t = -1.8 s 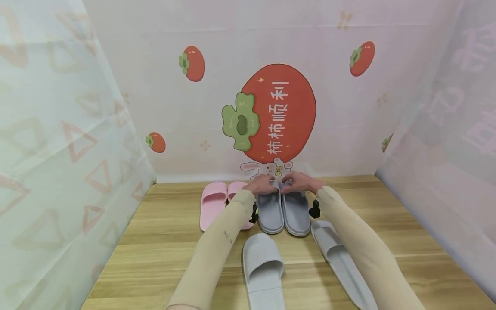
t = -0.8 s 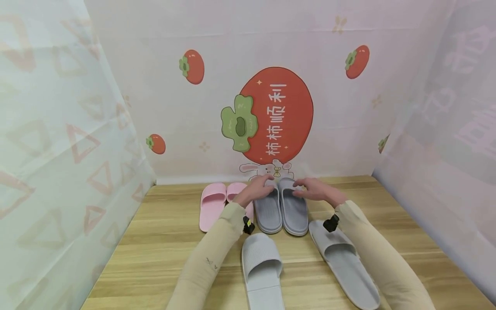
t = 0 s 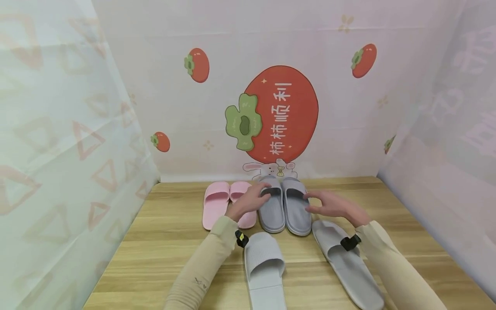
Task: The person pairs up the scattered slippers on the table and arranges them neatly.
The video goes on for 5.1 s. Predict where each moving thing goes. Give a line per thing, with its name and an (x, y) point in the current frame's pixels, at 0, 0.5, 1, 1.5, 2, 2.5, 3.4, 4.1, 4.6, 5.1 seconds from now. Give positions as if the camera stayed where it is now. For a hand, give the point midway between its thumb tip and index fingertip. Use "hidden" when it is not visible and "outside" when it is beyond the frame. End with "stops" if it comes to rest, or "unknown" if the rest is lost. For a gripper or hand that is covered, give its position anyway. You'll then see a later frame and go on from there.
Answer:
light gray slipper: (266, 276) (266, 276) (266, 276) (266, 276) (266, 276) (266, 276) (267, 274) (272, 273) (277, 267) (282, 262)
light gray slipper: (348, 263) (348, 263) (348, 263) (348, 263) (348, 263) (348, 263) (346, 262) (344, 265) (338, 265) (328, 262)
left hand: (271, 192) (273, 198) (274, 208) (277, 220) (277, 233) (278, 243) (275, 251) (278, 242) (285, 235) (289, 230)
right hand: (306, 205) (310, 215) (315, 224) (321, 234) (324, 239) (325, 242) (325, 242) (325, 242) (320, 239) (312, 234)

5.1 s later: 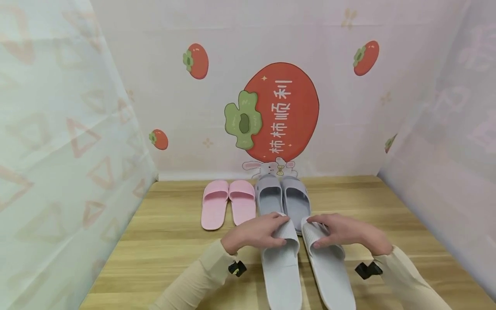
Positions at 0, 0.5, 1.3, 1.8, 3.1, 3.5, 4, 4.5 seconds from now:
light gray slipper: (281, 262) (283, 259) (291, 247) (296, 241) (308, 223) (315, 215) (323, 210) (326, 206)
light gray slipper: (329, 263) (323, 259) (327, 248) (334, 244) (346, 224) (352, 216) (360, 210) (364, 206)
left hand: (289, 230) (291, 228) (299, 217) (305, 212) (320, 196) (326, 188) (333, 185) (336, 182)
right hand: (312, 234) (307, 230) (314, 218) (319, 214) (331, 198) (336, 191) (344, 186) (346, 184)

